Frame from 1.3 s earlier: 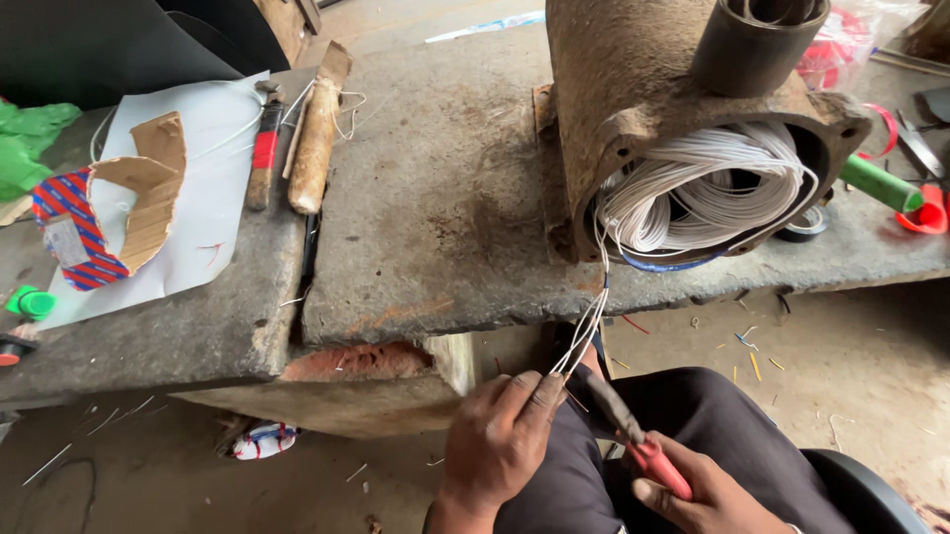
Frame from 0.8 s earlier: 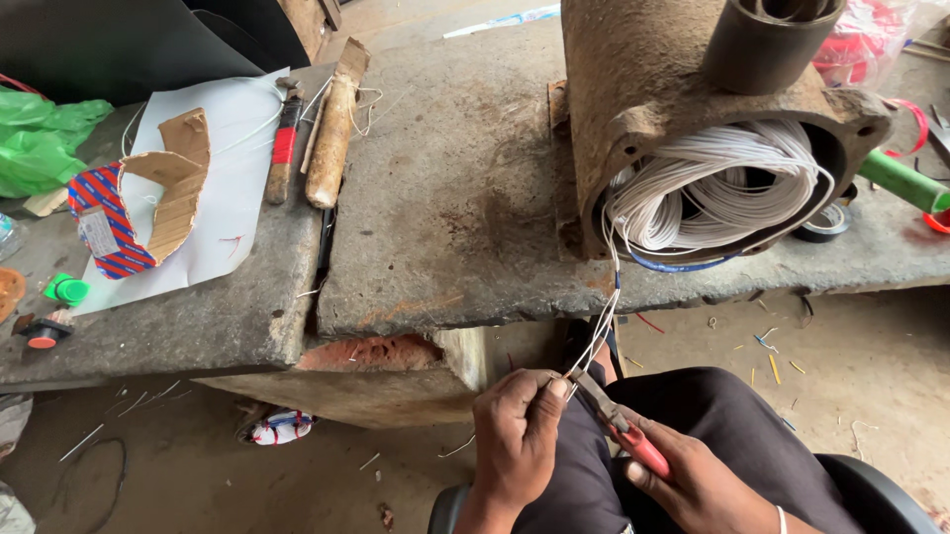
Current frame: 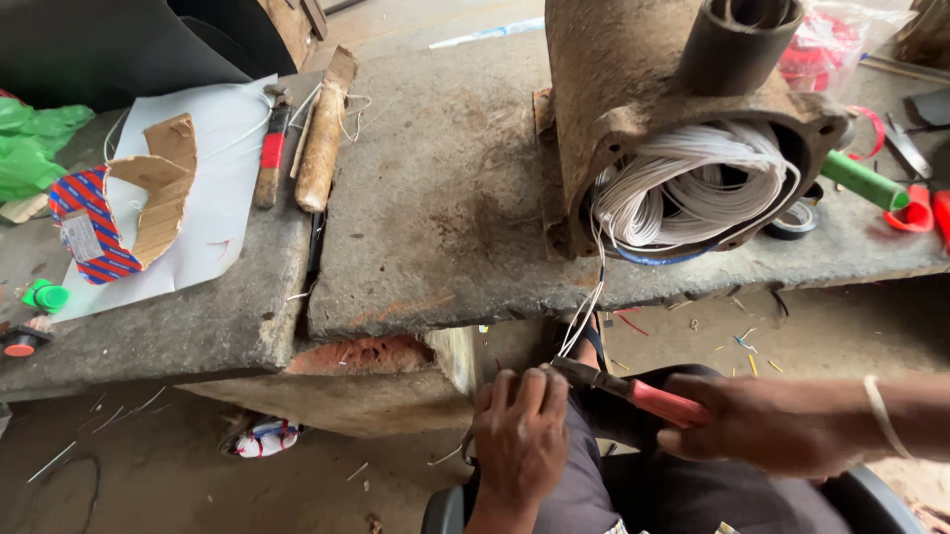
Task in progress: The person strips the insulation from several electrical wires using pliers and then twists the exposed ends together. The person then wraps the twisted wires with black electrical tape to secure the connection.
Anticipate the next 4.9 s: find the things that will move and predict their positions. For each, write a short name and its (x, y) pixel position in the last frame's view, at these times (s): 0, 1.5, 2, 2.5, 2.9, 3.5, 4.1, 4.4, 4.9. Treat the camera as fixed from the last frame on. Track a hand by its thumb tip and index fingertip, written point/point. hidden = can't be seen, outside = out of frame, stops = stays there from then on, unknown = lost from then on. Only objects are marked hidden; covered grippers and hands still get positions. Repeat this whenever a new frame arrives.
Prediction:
red-handled pliers: (629, 390) (638, 397) (615, 411) (600, 403) (592, 398) (632, 397) (604, 412) (599, 411) (663, 399)
white wires spliced to a black cable: (567, 344) (557, 355) (558, 359) (557, 355) (556, 353) (553, 358) (554, 362) (556, 358) (629, 350)
left hand: (553, 397)/(551, 371) (550, 405)/(546, 377) (537, 380)/(542, 389) (519, 362)/(533, 382) (522, 362)/(536, 381) (545, 402)/(537, 375) (527, 379)/(537, 391) (528, 372)/(540, 387) (613, 382)/(606, 374)
right hand: (657, 442)/(658, 416) (684, 448)/(661, 409) (625, 454)/(606, 390) (608, 446)/(599, 380) (601, 444)/(588, 381) (673, 449)/(655, 402) (619, 454)/(595, 382) (611, 450)/(602, 400) (677, 440)/(654, 400)

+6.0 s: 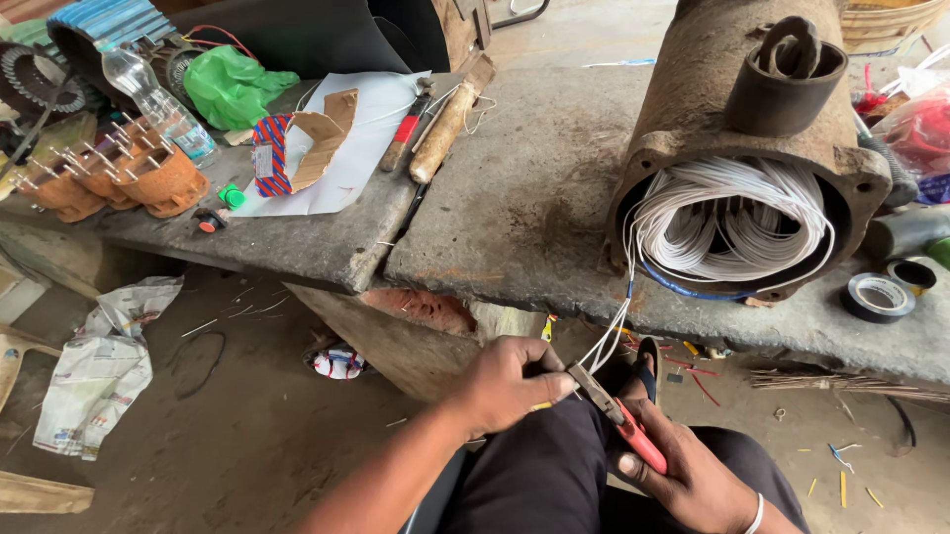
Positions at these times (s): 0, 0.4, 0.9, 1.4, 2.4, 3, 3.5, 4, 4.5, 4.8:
red-handled pliers: (620, 418) (614, 419) (618, 420) (617, 418) (614, 428) (609, 428) stops
white wires spliced to a black cable: (592, 360) (581, 363) (589, 366) (587, 366) (586, 369) (580, 371) (575, 368) (576, 373) (580, 374) (574, 370)
left hand: (573, 384)/(563, 382) (558, 381)/(548, 379) (559, 368)/(561, 388) (564, 375)/(554, 373) (570, 388)/(560, 387) (562, 394)/(554, 387) (552, 393)/(548, 389) stops
right hand: (618, 461)/(607, 415) (611, 461)/(605, 413) (615, 463)/(610, 416) (612, 461)/(603, 418) (608, 469)/(599, 422) (604, 469)/(598, 418) stops

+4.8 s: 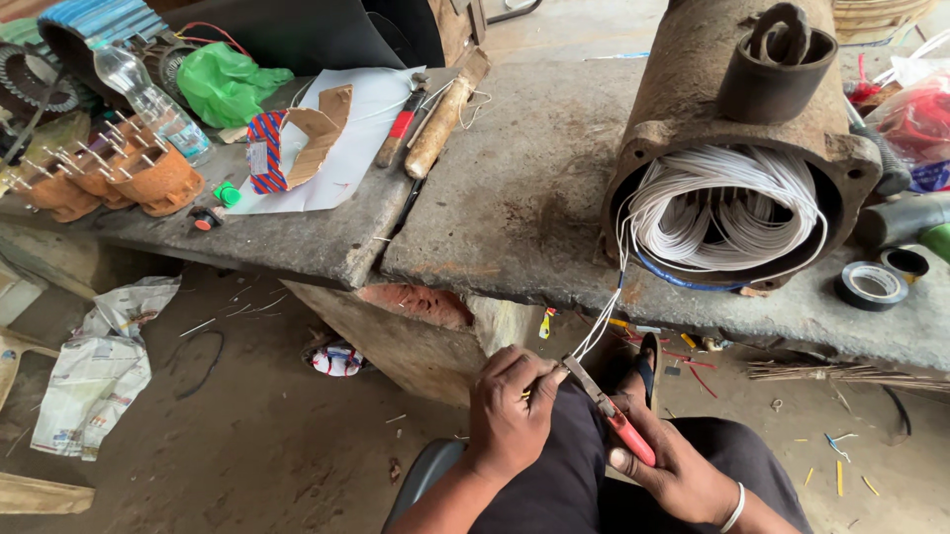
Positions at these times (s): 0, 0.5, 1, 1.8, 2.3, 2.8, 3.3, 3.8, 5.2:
red-handled pliers: (612, 414) (612, 412) (615, 413) (583, 429) (492, 401) (505, 385) (544, 415) (587, 426) (381, 302)
white wires spliced to a black cable: (580, 352) (578, 354) (583, 351) (458, 350) (410, 340) (411, 326) (425, 322) (408, 324) (405, 336)
left hand: (558, 372)/(550, 372) (552, 379)/(550, 370) (562, 376)/(555, 377) (447, 367)/(445, 362) (409, 361)/(407, 357) (405, 351)/(407, 349) (416, 338)/(419, 347) (403, 340)/(403, 346) (406, 366)/(406, 365)
right hand: (609, 458)/(600, 406) (609, 458)/(598, 409) (612, 456)/(598, 413) (572, 479)/(571, 443) (480, 428)/(519, 442) (503, 407)/(538, 426) (534, 468)/(549, 432) (600, 495)/(606, 439) (408, 255)/(369, 261)

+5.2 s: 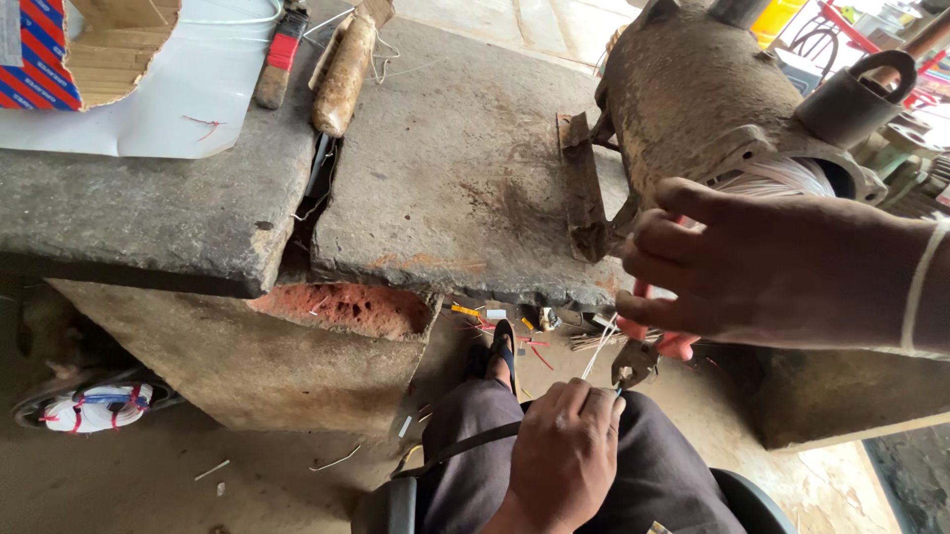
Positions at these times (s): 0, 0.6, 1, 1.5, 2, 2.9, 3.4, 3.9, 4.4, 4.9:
red-handled pliers: (650, 329) (733, 391) (725, 405) (696, 379) (704, 414) (722, 403) (710, 389) (708, 379) (705, 386) (694, 413)
white wires spliced to a black cable: (592, 368) (602, 361) (606, 359) (589, 356) (593, 353) (656, 334) (641, 318) stops
left hand: (620, 407)/(608, 405) (615, 394)/(603, 390) (619, 401)/(612, 388) (603, 418)/(600, 382) (600, 403)/(597, 386) (671, 357)/(660, 358) (655, 339)/(644, 341) (656, 344)/(646, 346) (659, 348)/(649, 352) (655, 344)/(642, 344)
right hand: (712, 269)/(625, 274) (800, 450)/(760, 422) (788, 431)/(785, 427) (735, 394)/(771, 395) (735, 457)/(713, 414) (744, 437)/(723, 380) (734, 418)/(718, 372) (729, 409)/(705, 360) (731, 415)/(698, 363) (727, 453)/(693, 393)

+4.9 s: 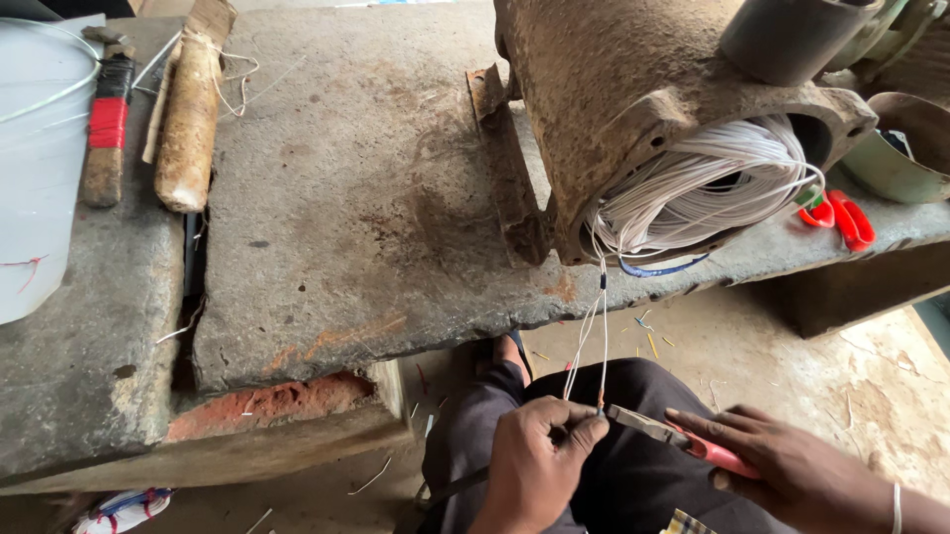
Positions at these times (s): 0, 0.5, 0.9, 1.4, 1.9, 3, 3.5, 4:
red-handled pliers: (683, 439) (742, 452) (818, 443) (657, 466) (601, 430) (591, 476) (588, 469) (597, 491)
white wires spliced to a black cable: (585, 386) (569, 382) (615, 428) (606, 429) (583, 399) (597, 402) (596, 400) (586, 405)
left hand: (604, 419)/(592, 415) (574, 414)/(567, 418) (616, 469)/(599, 453) (586, 459)/(603, 481) (549, 434)/(568, 464) (600, 438)/(606, 421) (602, 437)/(606, 424) (585, 449)/(584, 435)
right hand: (725, 486)/(679, 413) (746, 493)/(742, 457) (831, 491)/(800, 465) (678, 509)/(641, 423) (618, 466)/(593, 403) (573, 518)/(563, 487) (565, 514)/(560, 489) (584, 530)/(578, 501)

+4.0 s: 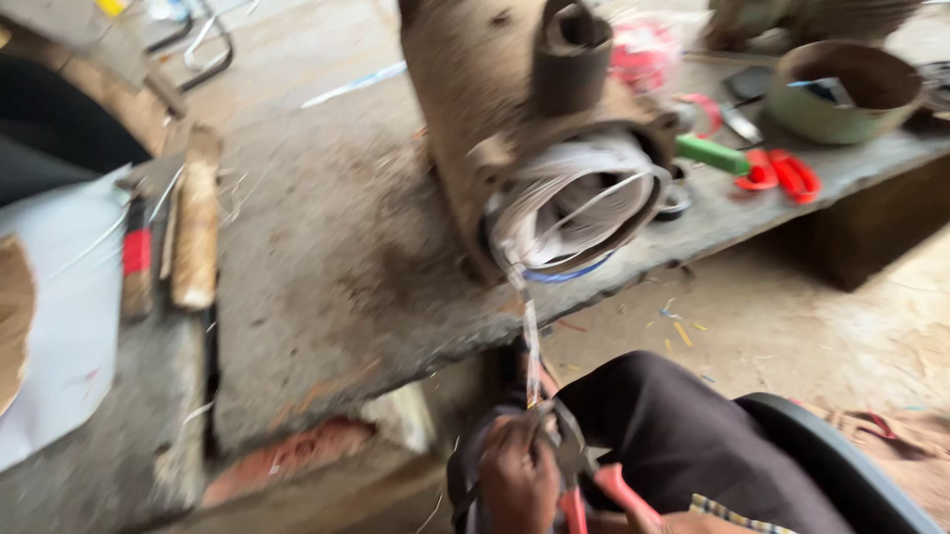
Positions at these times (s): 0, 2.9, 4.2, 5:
red-handled pliers: (582, 469) hidden (873, 126) (873, 126)
white wires spliced to a black cable: (534, 389) hidden (588, 400) (588, 400)
roll of black electrical tape: (671, 200) (671, 200) (679, 431) (702, 456)
left hand: (539, 427)/(537, 415) (791, 411)/(775, 412) (738, 526)/(677, 449) (712, 510)/(689, 486)

